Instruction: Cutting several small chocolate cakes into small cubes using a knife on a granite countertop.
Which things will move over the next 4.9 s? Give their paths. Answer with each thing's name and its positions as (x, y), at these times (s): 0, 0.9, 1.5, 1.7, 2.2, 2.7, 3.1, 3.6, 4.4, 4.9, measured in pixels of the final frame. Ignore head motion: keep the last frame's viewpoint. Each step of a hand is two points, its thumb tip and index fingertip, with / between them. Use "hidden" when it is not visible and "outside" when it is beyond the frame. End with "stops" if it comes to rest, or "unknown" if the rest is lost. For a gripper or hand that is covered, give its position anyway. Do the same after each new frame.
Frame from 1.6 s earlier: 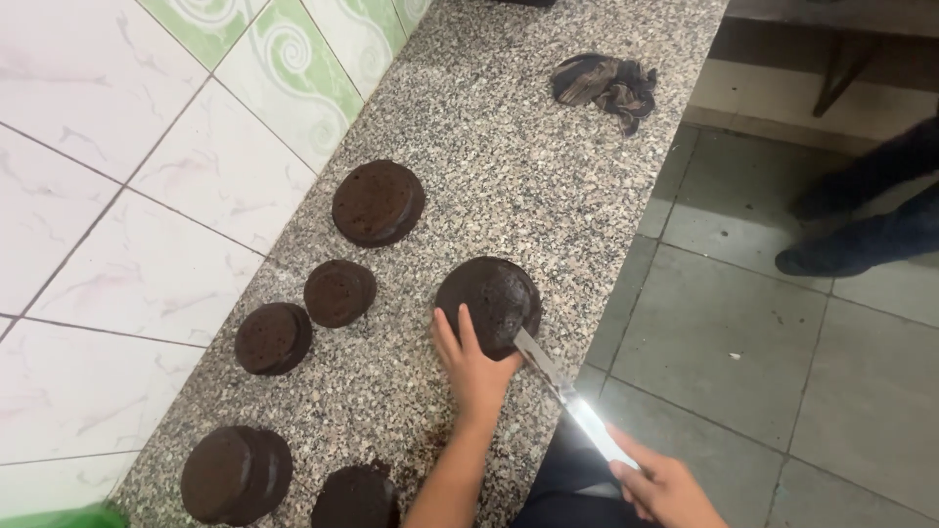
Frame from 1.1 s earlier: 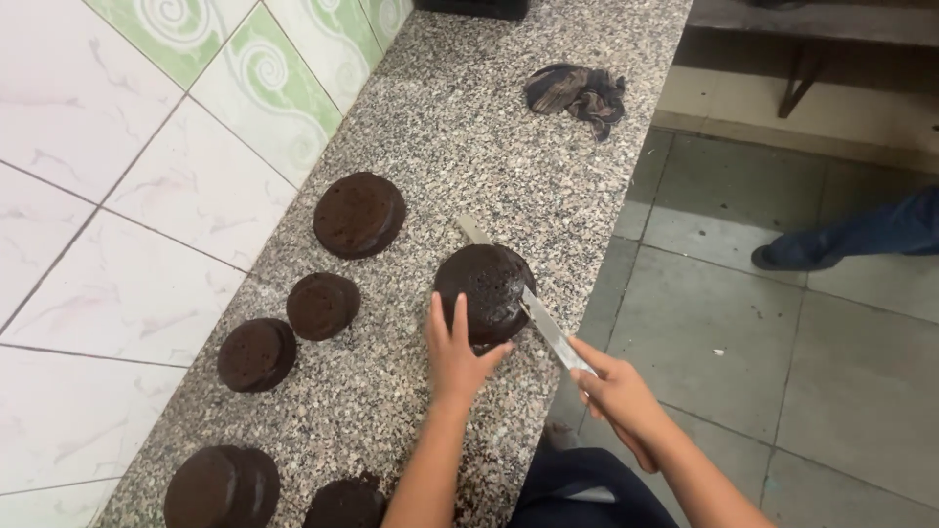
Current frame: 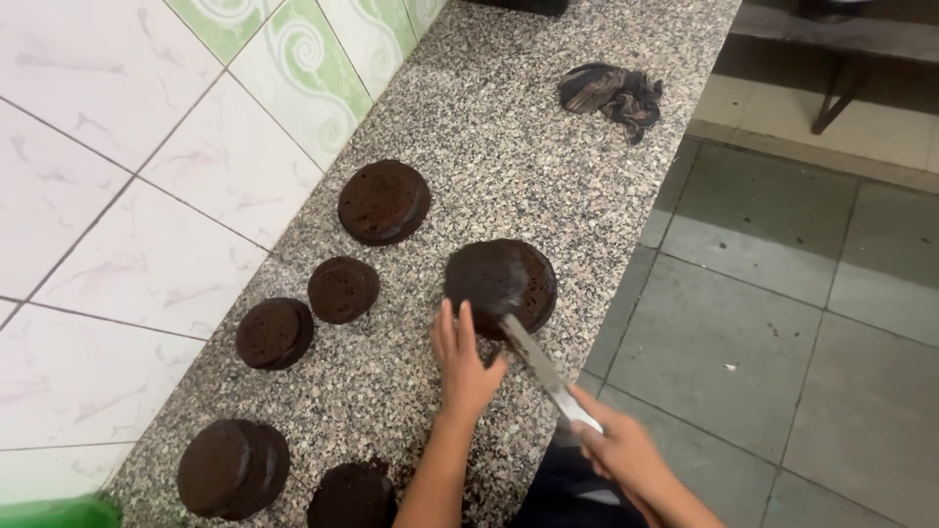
long steel cake knife: (547, 374) (533, 400) (525, 383) (528, 371) (581, 329) (587, 337) (549, 363) (544, 362) (541, 373) (558, 389)
domed chocolate cake top: (486, 285) (464, 306) outside outside (360, 487) stops
thin pitted chocolate cake layer: (516, 287) (516, 287) (516, 287) (516, 287) (506, 285) (486, 321) (472, 371) (464, 373) (468, 373) (472, 370)
round chocolate cake base: (515, 298) (515, 298) (515, 298) (515, 298) (507, 293) (490, 329) (479, 377) (470, 380) (474, 379) (478, 377)
left hand: (507, 355)/(462, 300) (492, 322)/(433, 286) outside/(256, 484) outside/(295, 502) (497, 325)/(475, 294) (508, 271)/(484, 267) (482, 375)/(448, 333) (497, 435)/(478, 364) (502, 429)/(481, 366) (524, 419)/(485, 363)
right hand: (573, 428)/(570, 389) (587, 463)/(573, 415) (594, 459)/(587, 418) (592, 448)/(588, 407) (624, 427)/(628, 392) (625, 427)/(619, 409) (590, 433)/(584, 398) (588, 434)/(578, 397) (593, 439)/(580, 403) (610, 462)/(597, 420)

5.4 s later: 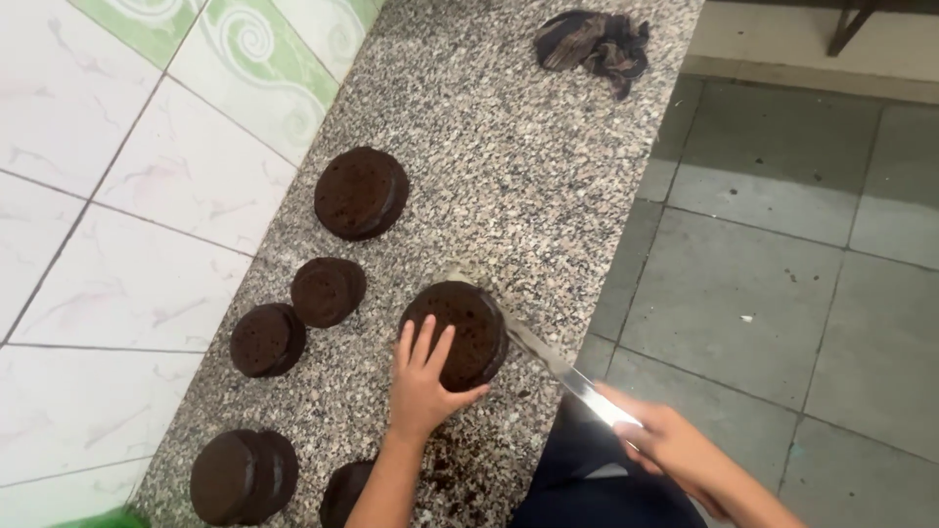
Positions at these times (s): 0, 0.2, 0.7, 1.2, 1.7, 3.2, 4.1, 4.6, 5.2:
long steel cake knife: (546, 356) (528, 352) (561, 382) (544, 344) (530, 352) (558, 376) (536, 354) (508, 382) (496, 382)
thin pitted chocolate cake layer: (450, 334) (450, 334) (474, 341) (459, 321) (461, 317) (475, 295) (480, 279) (485, 273) (498, 244)
round chocolate cake base: (456, 340) (455, 341) (478, 349) (465, 329) (465, 325) (479, 303) (483, 289) (478, 284) (478, 284)
left hand: (484, 389)/(449, 330) (486, 388)/(452, 331) (530, 393)/(477, 339) (489, 381)/(458, 317) (500, 367)/(461, 314) (515, 353)/(469, 293) (497, 333)/(448, 285) (468, 256)/(426, 240) (484, 232)/(489, 214)
right hand: (611, 424)/(592, 384) (585, 409)/(566, 371) (625, 462)/(609, 419) (597, 408)/(581, 366) (574, 409)/(559, 368) (610, 448)/(598, 405) (565, 405)/(559, 367) (560, 433)/(541, 392) (567, 449)/(546, 407)

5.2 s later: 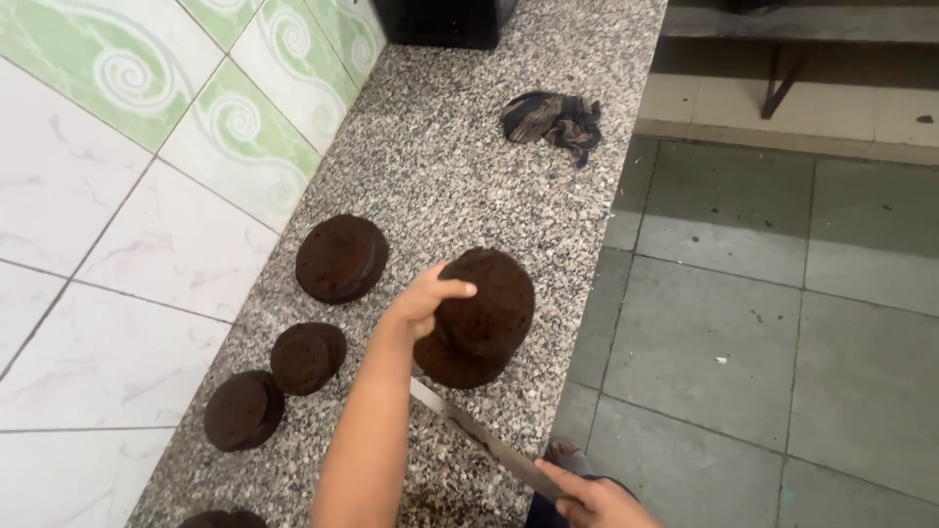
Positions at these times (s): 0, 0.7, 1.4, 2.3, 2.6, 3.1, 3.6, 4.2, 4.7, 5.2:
long steel cake knife: (487, 440) (575, 374) (526, 390) (512, 389) (539, 422) (536, 407) (519, 414) (511, 373) (507, 398) (542, 419)
thin pitted chocolate cake layer: (484, 302) (502, 234) stops
round chocolate cake base: (461, 346) (465, 360) (461, 405) (460, 409) (462, 411) (452, 397) (451, 395) (445, 387) (447, 381) (458, 383)
left hand: (469, 290)/(473, 272) (468, 313)/(452, 307) (488, 473)/(460, 403) (493, 460)/(458, 402) (511, 463)/(463, 406) (482, 449)/(451, 389) (486, 441)/(450, 387) (475, 444)/(441, 382) (479, 436)/(447, 380) (514, 433)/(453, 385)
right hand: (564, 509)/(539, 464) (619, 471)/(617, 427) (573, 459)/(560, 418) (568, 462)/(551, 421) (598, 498)/(585, 456) (602, 478)/(580, 433) (571, 477)/(553, 434) (564, 432)/(547, 395) (562, 453)/(543, 412) (600, 492)/(585, 449)

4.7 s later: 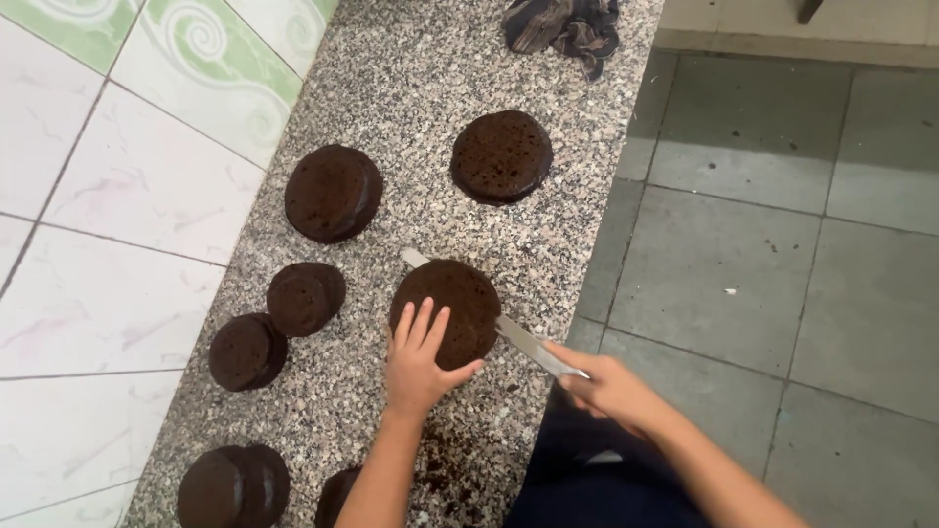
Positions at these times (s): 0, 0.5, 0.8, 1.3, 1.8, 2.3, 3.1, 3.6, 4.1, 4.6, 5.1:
long steel cake knife: (508, 329) (543, 349) (516, 298) (513, 322) (554, 340) (552, 332) (505, 389) (582, 368) (553, 227) (538, 308) (544, 359)
thin pitted chocolate cake layer: (500, 155) (500, 155) (500, 155) (500, 155) (500, 155) (500, 155) (500, 155) (500, 155) (495, 157) (456, 232) (454, 290)
round chocolate cake base: (445, 314) (455, 315) (443, 304) (448, 299) (473, 305) (448, 294) stops
left hand: (480, 367)/(446, 314) (515, 363)/(452, 318) (483, 361)/(443, 305) (483, 348)/(448, 299) (532, 361)/(470, 313) (488, 343)/(448, 291) (430, 347)/(394, 302) (354, 399)/(325, 384) (390, 368)/(362, 348) (373, 385)/(352, 372) (432, 289)/(404, 282)
right hand: (564, 380)/(544, 342) (601, 416)/(587, 375) (569, 357)/(554, 322) (567, 382)/(548, 345) (610, 410)/(596, 367) (606, 392)/(589, 353) (590, 442)/(562, 402) (696, 432)/(665, 401) (590, 285)/(582, 251) (599, 381)/(587, 343) (609, 420)/(590, 386)

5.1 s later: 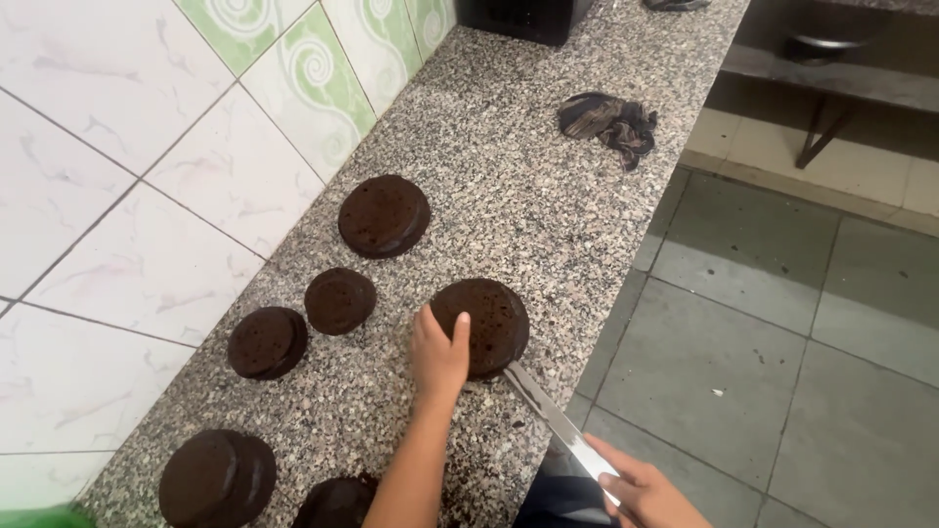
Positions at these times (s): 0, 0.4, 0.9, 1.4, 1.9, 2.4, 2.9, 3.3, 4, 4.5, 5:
long steel cake knife: (547, 409) (655, 425) (636, 301) (472, 422) (532, 349) (512, 302) (455, 416) (468, 378) (407, 455) (395, 473) (429, 413)
thin pitted chocolate cake layer: (478, 324) (478, 325) (470, 321) (425, 258) (487, 204) (464, 192) stops
round chocolate cake base: (480, 334) (480, 334) (474, 328) (432, 257) (486, 206) (440, 216) stops
left hand: (461, 318)/(434, 309) (467, 306)/(422, 298) (449, 320)/(440, 295) (385, 266)/(397, 241) (461, 194)/(460, 185) (451, 193)/(401, 153) (314, 449)/(277, 452) outside outside (401, 481)/(380, 482) outside
right hand: (603, 481)/(588, 445) outside/(722, 483) (666, 379)/(669, 345) (580, 470)/(545, 433) (613, 427)/(596, 394) (582, 360)/(566, 323) (571, 426)/(525, 418) (558, 413)/(532, 385) (504, 482)/(477, 447) (498, 452)/(469, 437) (523, 349)/(502, 361)

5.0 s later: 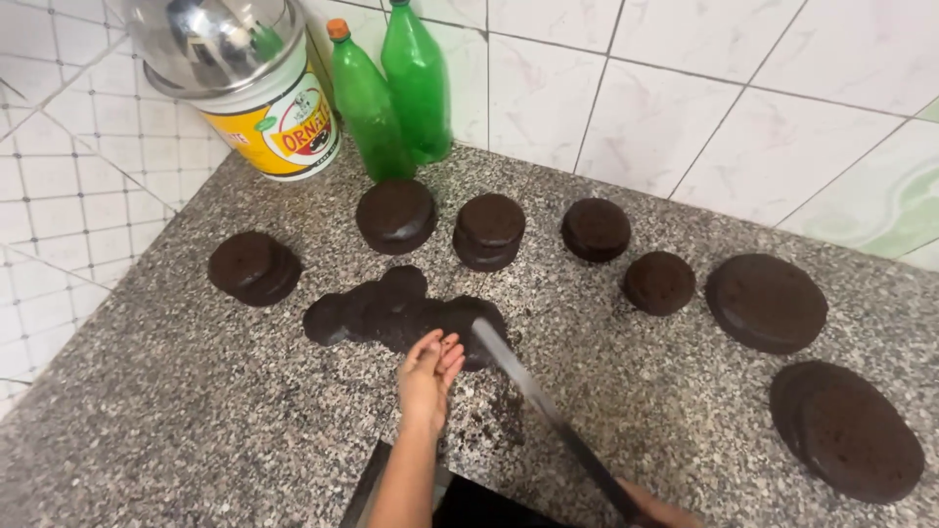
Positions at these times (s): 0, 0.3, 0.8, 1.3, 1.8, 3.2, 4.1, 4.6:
long steel cake knife: (546, 408) (503, 357) (450, 373) (491, 355) (572, 404) (440, 385) (589, 402) (561, 415)
domed chocolate cake top: (469, 331) (469, 331) (469, 331) (469, 331) (469, 331) (469, 331) (499, 357) (520, 387)
bunch of dark cake trimmings: (377, 311) (377, 311) (377, 311) (377, 311) (377, 311) (378, 318) (485, 339) (509, 366)
left hand: (436, 343)/(441, 333) (425, 347)/(475, 335) (424, 367)/(494, 357) (397, 376)/(396, 366) (335, 370)/(313, 359) (370, 318)/(349, 306) (502, 322)/(483, 298) (519, 366)/(505, 329)
right hand: (644, 514)/(621, 485) (561, 458)/(552, 443) (527, 430)/(537, 442) (549, 432)/(551, 428) (606, 465)/(602, 463) (465, 426)/(472, 441) outside/(623, 496) (587, 522)/outside

